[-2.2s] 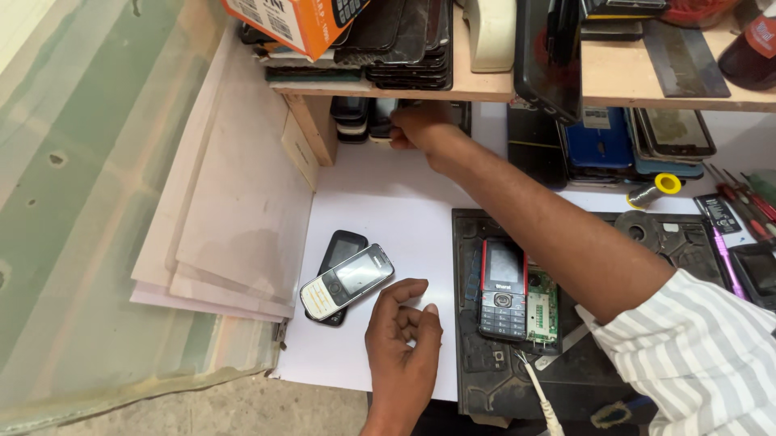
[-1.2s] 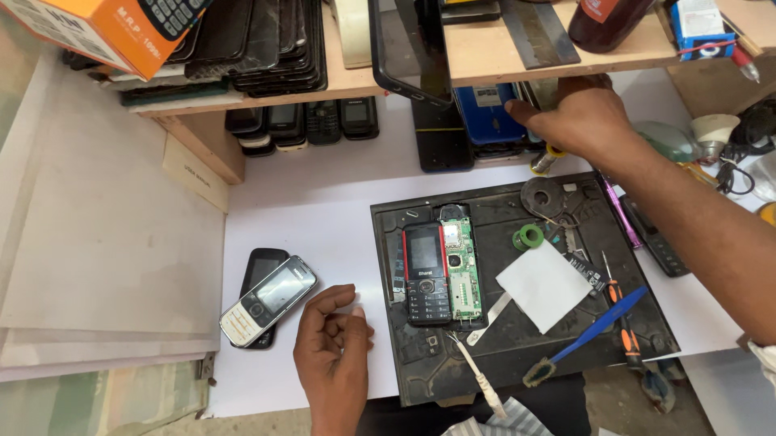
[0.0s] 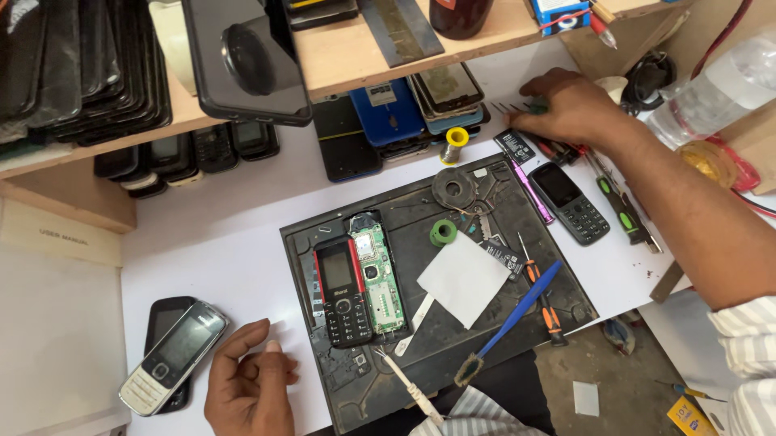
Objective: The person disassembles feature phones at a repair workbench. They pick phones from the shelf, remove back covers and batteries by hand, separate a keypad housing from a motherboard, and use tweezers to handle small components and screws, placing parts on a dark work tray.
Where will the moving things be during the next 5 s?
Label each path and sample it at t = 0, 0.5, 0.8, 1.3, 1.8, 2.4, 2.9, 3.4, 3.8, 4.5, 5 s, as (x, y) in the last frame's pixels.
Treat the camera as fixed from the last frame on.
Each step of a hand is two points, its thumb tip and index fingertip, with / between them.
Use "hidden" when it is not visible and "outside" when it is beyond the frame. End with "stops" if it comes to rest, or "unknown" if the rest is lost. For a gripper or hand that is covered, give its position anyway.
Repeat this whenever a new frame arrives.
smartphone with worn brownish screen: (446, 85) (446, 85) (446, 85) (439, 84) (490, 71) (541, 58) (557, 65) (557, 65) hidden hidden hidden
teal smartphone with red rubber band: hidden hidden hidden hidden (449, 100) (449, 100) (439, 89) (461, 74) (546, 58) (565, 69) hidden
gold smartphone: hidden hidden hidden hidden hidden hidden hidden (449, 94) (449, 94) (446, 83) (536, 62)
bunch of red and black screwdrivers: (548, 142) (535, 125) (535, 130) hidden hidden (554, 152) stops
right hand: (514, 120)/(527, 90) (525, 137)/(538, 120) (531, 144)/(544, 127) (414, 109)/(453, 52) (461, 91)/(484, 52) (522, 83)/(566, 50) (433, 114)/(460, 60) (457, 100)/(486, 49) (532, 82)/(566, 52) (445, 116)/(469, 98) (527, 68)/(560, 25)

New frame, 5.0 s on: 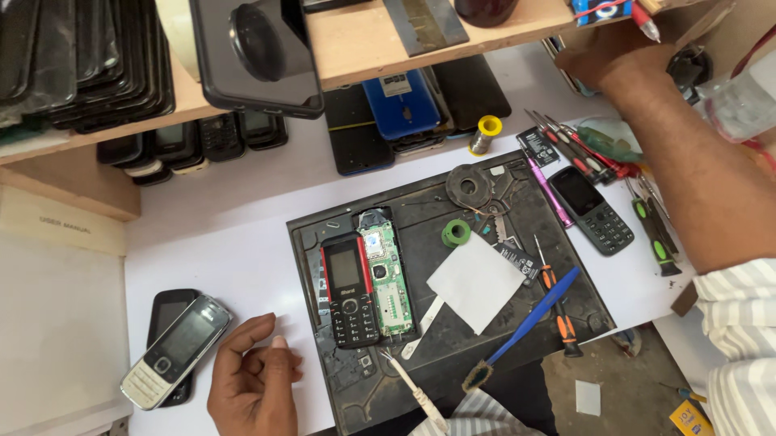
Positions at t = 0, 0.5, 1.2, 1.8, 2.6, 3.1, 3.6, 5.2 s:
gold smartphone: (563, 52) (575, 55) (599, 50) hidden hidden hidden hidden hidden
dark-screened smartphone: (470, 90) (470, 90) (477, 83) (565, 51) (607, 47) hidden hidden hidden
black smartphone with rubber band: hidden hidden hidden (467, 91) (464, 90) (562, 61) (574, 55) hidden
left hand: (279, 345)/(269, 328) (278, 344)/(268, 327) (277, 345)/(266, 326) (279, 344)/(270, 327) (281, 344)/(272, 328) (282, 345)/(273, 328) (282, 345)/(271, 329) (287, 316)/(280, 298)
right hand: (551, 58)/(589, 12) (575, 99)/(589, 61) (482, 52)/(490, 29) (588, 40)/(585, 32) (450, 87)/(486, 94) (559, 11)/outside (570, 29)/(588, 21) unknown

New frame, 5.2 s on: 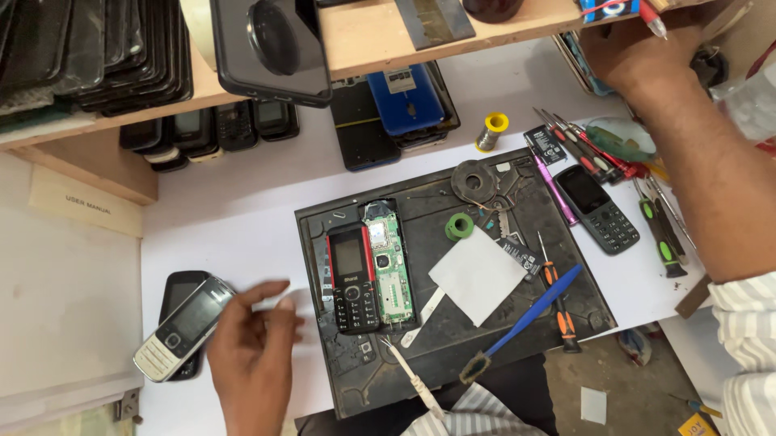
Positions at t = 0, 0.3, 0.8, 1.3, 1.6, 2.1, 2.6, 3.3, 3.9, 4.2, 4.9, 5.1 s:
black smartphone: hidden (445, 98) (444, 101) (443, 105) (435, 102) (441, 81) (500, 66) (574, 48) (647, 36) (647, 36) (647, 36) hidden
blue smartphone with white label: (405, 99) (405, 99) (407, 101) (397, 100) (379, 101) (396, 91) (378, 100) (377, 103) (384, 100) (437, 81) (536, 59) (568, 52)
left hand: (291, 301)/(284, 284) (369, 144)/(351, 126) (393, 96)/(379, 102) (374, 93)/(368, 99) (357, 95)/(352, 97) (367, 84)/(360, 78) (355, 92)/(350, 92) (355, 98)/(346, 88) (363, 90)/(354, 83) (410, 66)/(404, 58) (359, 88)/(350, 89) (364, 99)/(354, 101)

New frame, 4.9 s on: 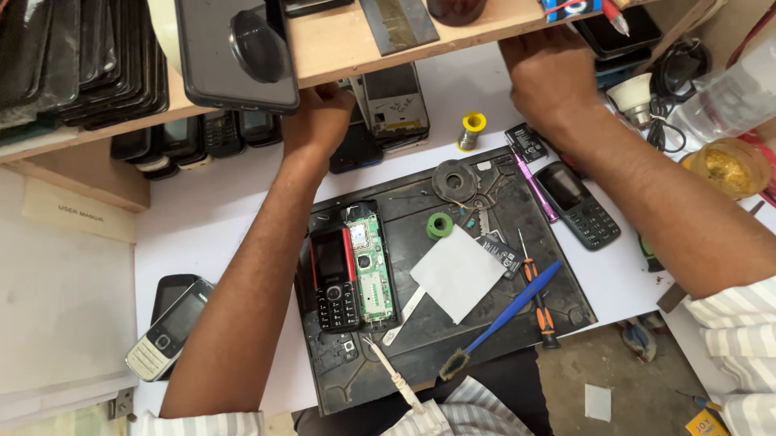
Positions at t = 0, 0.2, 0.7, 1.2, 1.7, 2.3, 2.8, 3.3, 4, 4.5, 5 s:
blue smartphone with white label: (510, 59) (541, 51) (625, 29) stops
stripped smartphone frames: (394, 101) (394, 101) (394, 101) (405, 96) (418, 101) (479, 78) (501, 77) (509, 58) (513, 56) (523, 60) (558, 73)
dark blue smartphone with yellow rubber band: (355, 143) (355, 143) (355, 143) (355, 143) (355, 143) (355, 143) (356, 112) (349, 109) (286, 131) (356, 122) (506, 72)
left hand: (342, 93)/(334, 94) (346, 103)/(337, 106) (360, 106)/(353, 119) (377, 105)/(371, 108) (385, 99)/(366, 86) (362, 104)/(328, 84) (387, 129)/(322, 103) (372, 132)/(309, 99) (303, 126)/(277, 120) (376, 91)/(326, 95) (553, 22)/outside
right hand: (523, 65)/(514, 29) (564, 50)/(562, 24) (503, 46)/(524, 39) (402, 94)/(412, 94) (400, 86)/(402, 86) (464, 61)/(456, 45) (481, 71)/(507, 19) (500, 68)/(519, 25) (506, 78)/(536, 40) (503, 89)/(533, 48) (563, 126)/(584, 94)

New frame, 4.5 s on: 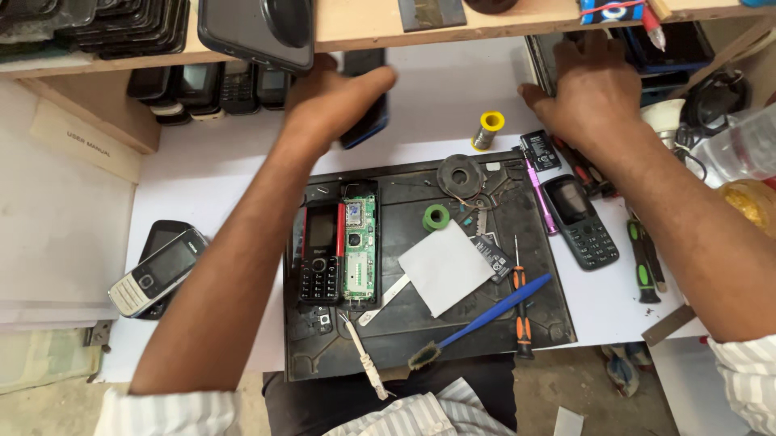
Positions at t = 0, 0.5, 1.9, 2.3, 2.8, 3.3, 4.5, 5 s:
stripped smartphone frames: (548, 65) (581, 85) hidden hidden hidden hidden hidden hidden
dark blue smartphone with yellow rubber band: (364, 99) (529, 76) (564, 75) stops
yellow solder wire spool: (487, 130) (487, 130) (449, 109) (237, 144) (233, 148) (227, 149) stops
dark keypad phone: (580, 222) (580, 222) (580, 222) (580, 222) (580, 222) (551, 191) hidden hidden
left hand: (392, 73)/(343, 70) (587, 32)/outside (450, 119)/(449, 101) (242, 144)/(237, 122) (243, 156)/(233, 126) (311, 178)/(297, 142) (326, 192)/(317, 176) (326, 193)/(316, 178)
right hand: (524, 93)/(563, 56) (576, 140)/(604, 110) (606, 240)/(608, 239) (610, 253)/(608, 253) (607, 246)/(605, 249) (551, 198)/(563, 187) (530, 208)/(534, 202) (535, 187)/(542, 187)

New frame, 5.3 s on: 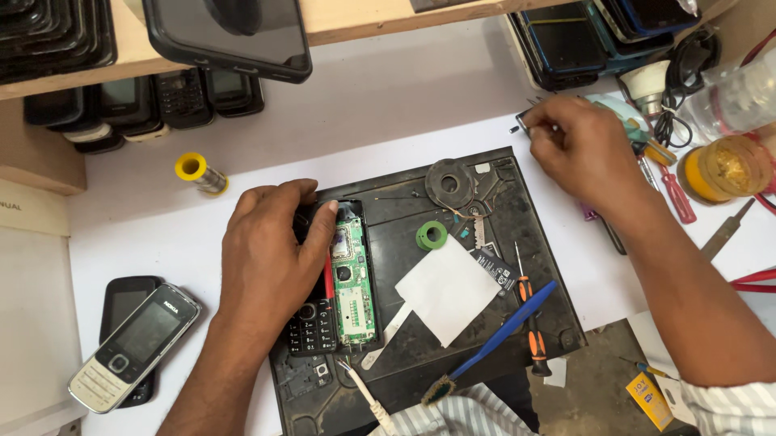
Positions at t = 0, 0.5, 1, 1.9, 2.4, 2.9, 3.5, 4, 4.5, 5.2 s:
flat black wire spool: (450, 184) (450, 184) (450, 184) (578, 214) (571, 217) stops
small green spool: (432, 235) (432, 235) (432, 235) (432, 235) (431, 237) (463, 223) (459, 222) stops
red and black keypad housing: (314, 309) (314, 309) (314, 309) (314, 309) (314, 309) (314, 309) (277, 294) (131, 132) hidden hidden
phone body with green motherboard: (350, 275) (350, 275) (350, 275) (350, 275) (350, 275) (350, 275) (351, 272) (348, 271) (343, 268) (339, 228)
left hand: (330, 208)/(312, 188) (327, 209)/(308, 187) (312, 194)/(298, 181) (313, 193)/(298, 180) (309, 193)/(294, 179) (326, 249)/(258, 236) (319, 298)/(252, 263) (192, 144)/(147, 150) (198, 6)/outside (302, 183)/(289, 181)
right hand: (537, 136)/(536, 127) (567, 191)/(572, 185) (506, 193)/(508, 165) (590, 181)/(594, 163) (434, 251)/(438, 218) (471, 242)/(471, 209) (376, 272)/(392, 220) (343, 269)/(365, 218) (346, 275)/(349, 245) (351, 224)/(338, 199)

